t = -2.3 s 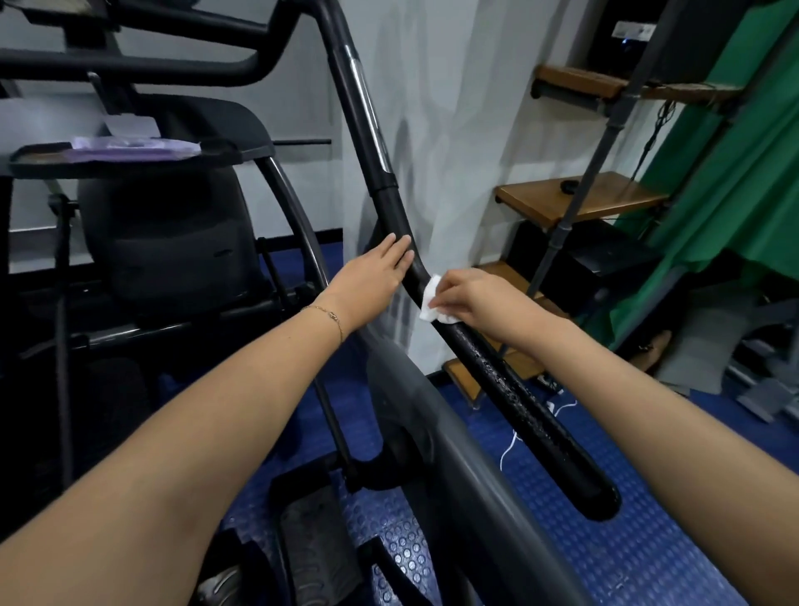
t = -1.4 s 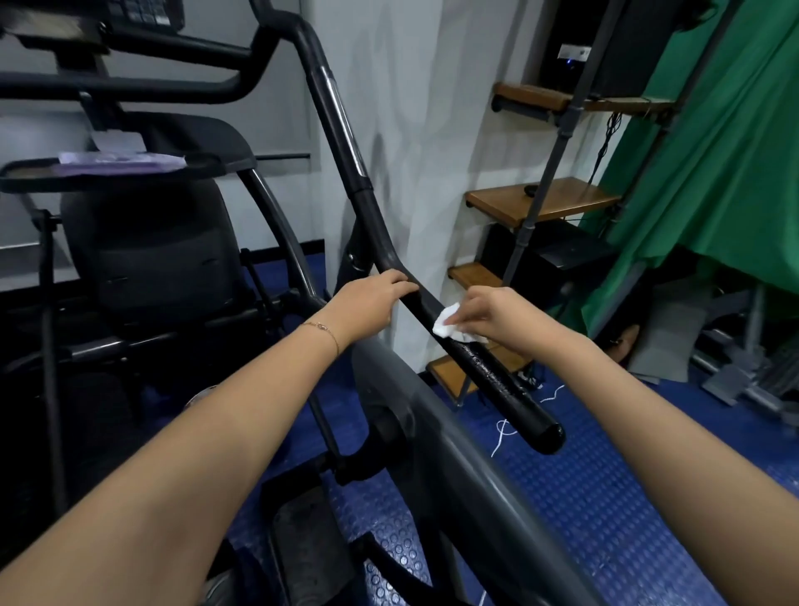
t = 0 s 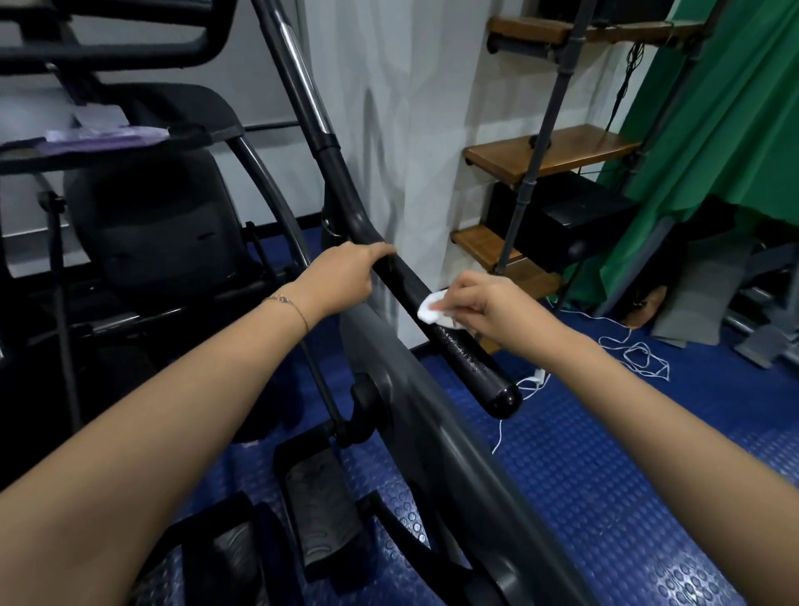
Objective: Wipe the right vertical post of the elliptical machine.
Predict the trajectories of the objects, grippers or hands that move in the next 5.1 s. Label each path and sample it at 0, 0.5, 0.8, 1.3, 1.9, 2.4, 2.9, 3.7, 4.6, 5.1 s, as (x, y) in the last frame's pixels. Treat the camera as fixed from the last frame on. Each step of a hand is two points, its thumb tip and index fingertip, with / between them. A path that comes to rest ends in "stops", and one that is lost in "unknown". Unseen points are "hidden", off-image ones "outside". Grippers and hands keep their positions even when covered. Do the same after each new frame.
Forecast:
white cleaning wipe: (434, 310) (444, 317) (447, 319) (466, 335) (458, 335) (473, 349) (445, 318) (406, 284) (360, 267) (408, 325)
left hand: (356, 265)/(396, 242) (364, 266)/(400, 246) (365, 267)/(399, 246) (366, 267)/(398, 245) (364, 272)/(397, 242) (371, 275)/(390, 257) (370, 266)/(397, 248) (368, 252)/(392, 255) (371, 286)/(373, 279) (410, 323)/(413, 331)
right hand: (442, 312)/(426, 308) (453, 319)/(443, 315) (456, 324)/(445, 322) (476, 340)/(462, 335) (470, 345)/(455, 341) (486, 356)/(469, 361) (456, 325)/(444, 324) (410, 280)/(402, 277) (389, 250)/(384, 247) (390, 249)/(381, 250)

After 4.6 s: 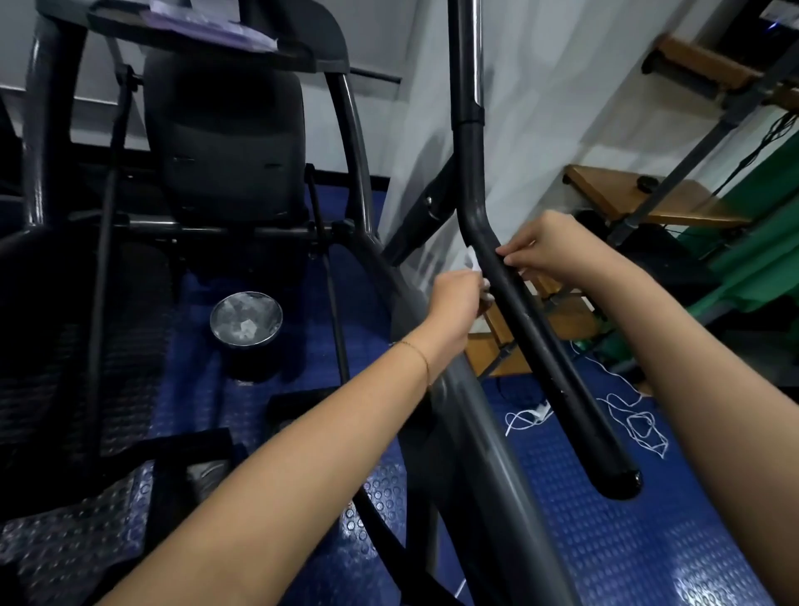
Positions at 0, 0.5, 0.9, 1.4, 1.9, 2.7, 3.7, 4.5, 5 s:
white cleaning wipe: (476, 269) (518, 354) (562, 441) (565, 393) (567, 351) (577, 364) (532, 288) (471, 275) (550, 349)
left hand: (477, 293)/(488, 288) (515, 349)/(525, 363) (555, 417)/(585, 426) (522, 373)/(537, 397) (532, 372)/(551, 344) (523, 372)/(563, 359) (491, 310)/(524, 282) (464, 279)/(480, 268) (511, 370)/(550, 358)
right hand: (507, 260)/(499, 254) (508, 259)/(496, 256) (510, 258)/(496, 254) (511, 258)/(497, 253) (510, 258)/(495, 254) (514, 259)/(496, 253) (526, 240)/(512, 236) (470, 186)/(469, 144) (478, 176)/(470, 141)

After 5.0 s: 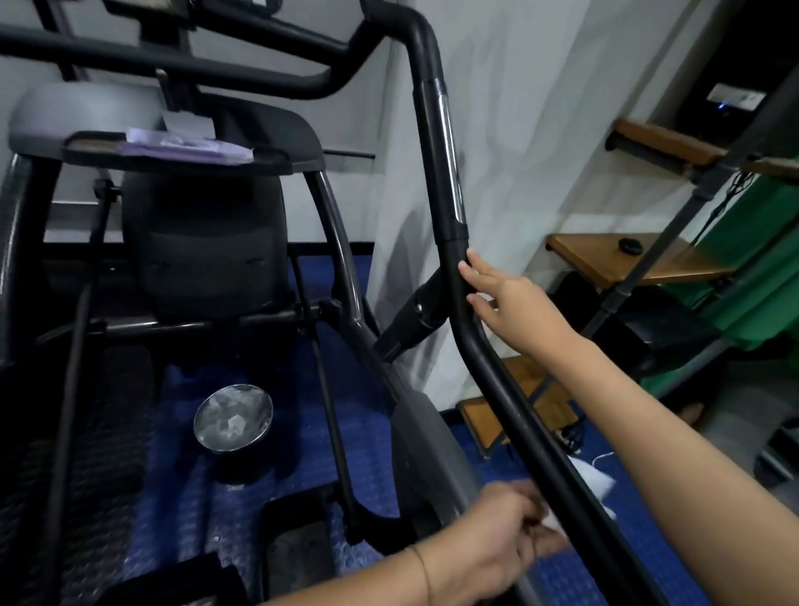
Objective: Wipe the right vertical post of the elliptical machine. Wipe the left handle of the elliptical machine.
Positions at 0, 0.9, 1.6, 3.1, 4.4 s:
white cleaning wipe: (581, 491) (422, 317) (187, 215) outside outside
left hand: (539, 521)/(583, 502) (408, 323)/(435, 310) (178, 234)/(191, 244) outside outside
right hand: (470, 296)/(457, 259) (472, 266)/(457, 242) (203, 190)/(217, 196) outside outside

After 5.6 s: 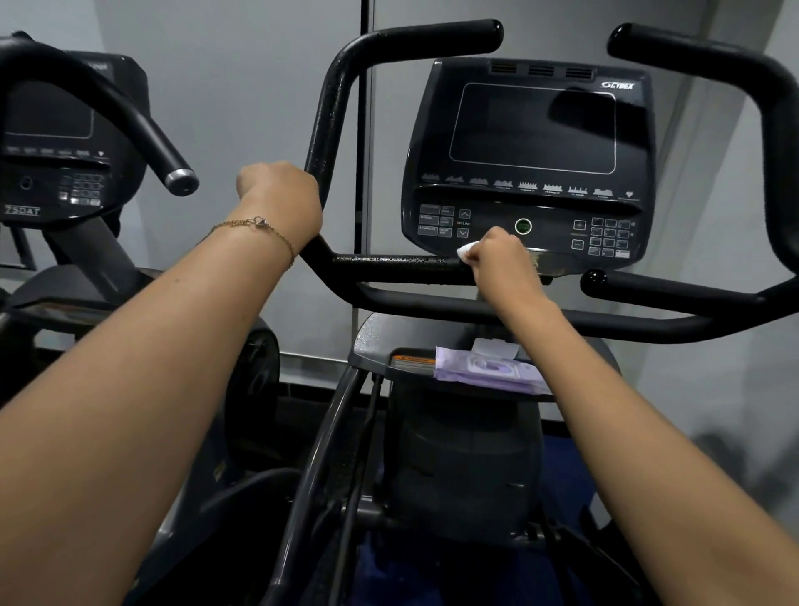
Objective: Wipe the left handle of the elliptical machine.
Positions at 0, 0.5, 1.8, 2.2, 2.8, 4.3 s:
white cleaning wipe: (468, 252) (435, 254) (354, 251) (385, 271) (431, 300) (355, 290)
left hand: (278, 206)/(288, 213) (307, 240)/(305, 222) (301, 236)/(296, 223) (304, 231)/(299, 216) (301, 239)/(301, 224) (301, 238)/(301, 220)
right hand: (484, 255)/(476, 264) (446, 266)/(435, 257) (375, 253)/(366, 254) (344, 247)/(344, 263) (446, 294)/(443, 295) (360, 287)/(361, 286)

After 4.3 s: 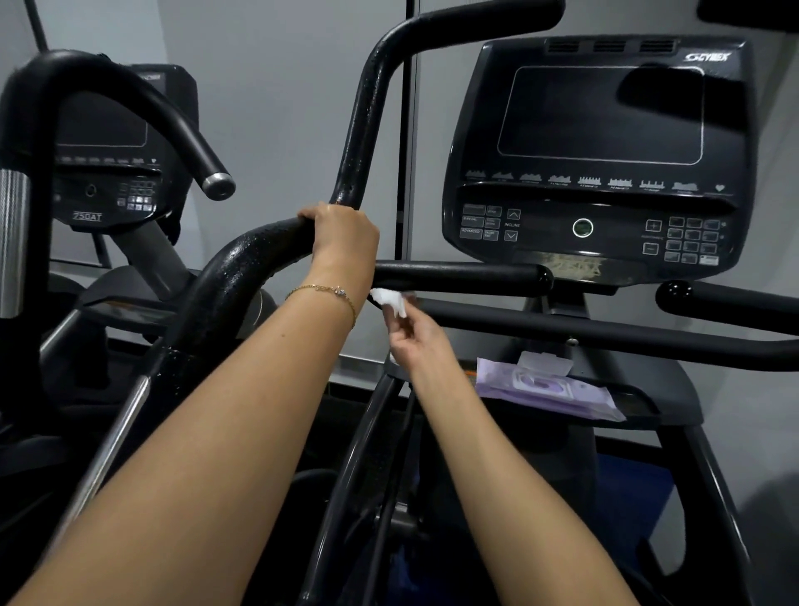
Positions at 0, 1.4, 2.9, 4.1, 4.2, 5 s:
white cleaning wipe: (390, 301) (390, 258) outside (422, 12) (427, 13) (404, 19)
left hand: (332, 246)/(332, 226) (331, 235)/(331, 222) (350, 145)/(347, 132) (383, 105)/(390, 37) (377, 107)/(388, 39) (371, 112)/(364, 83)
right hand: (395, 298)/(396, 296) (384, 257)/(394, 269) outside (433, 32)/outside (447, 28)/outside (422, 39)/outside

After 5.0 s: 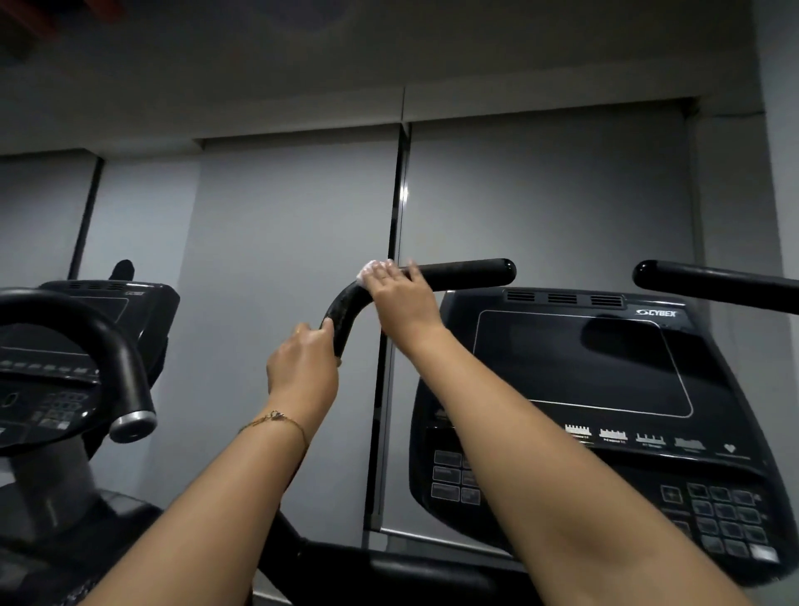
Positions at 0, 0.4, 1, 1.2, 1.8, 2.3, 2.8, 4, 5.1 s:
white cleaning wipe: (370, 272) (352, 280) (328, 306) (313, 338) (297, 369) (368, 318) (418, 303) (264, 445) (195, 502)
left hand: (330, 350)/(326, 322) (321, 357)/(319, 326) (299, 393)/(300, 373) (298, 404)/(295, 394) (287, 416)/(296, 405) (299, 415)/(307, 398) (299, 413)/(304, 396) (194, 547)/(178, 524) (89, 600)/(86, 552)
right hand: (386, 288)/(369, 255) (373, 289)/(353, 259) (349, 311)/(320, 287) (346, 346)/(303, 324) (323, 383)/(288, 353) (381, 328)/(381, 313) (415, 311)/(427, 297) (317, 456)/(261, 421) (224, 520)/(185, 492)

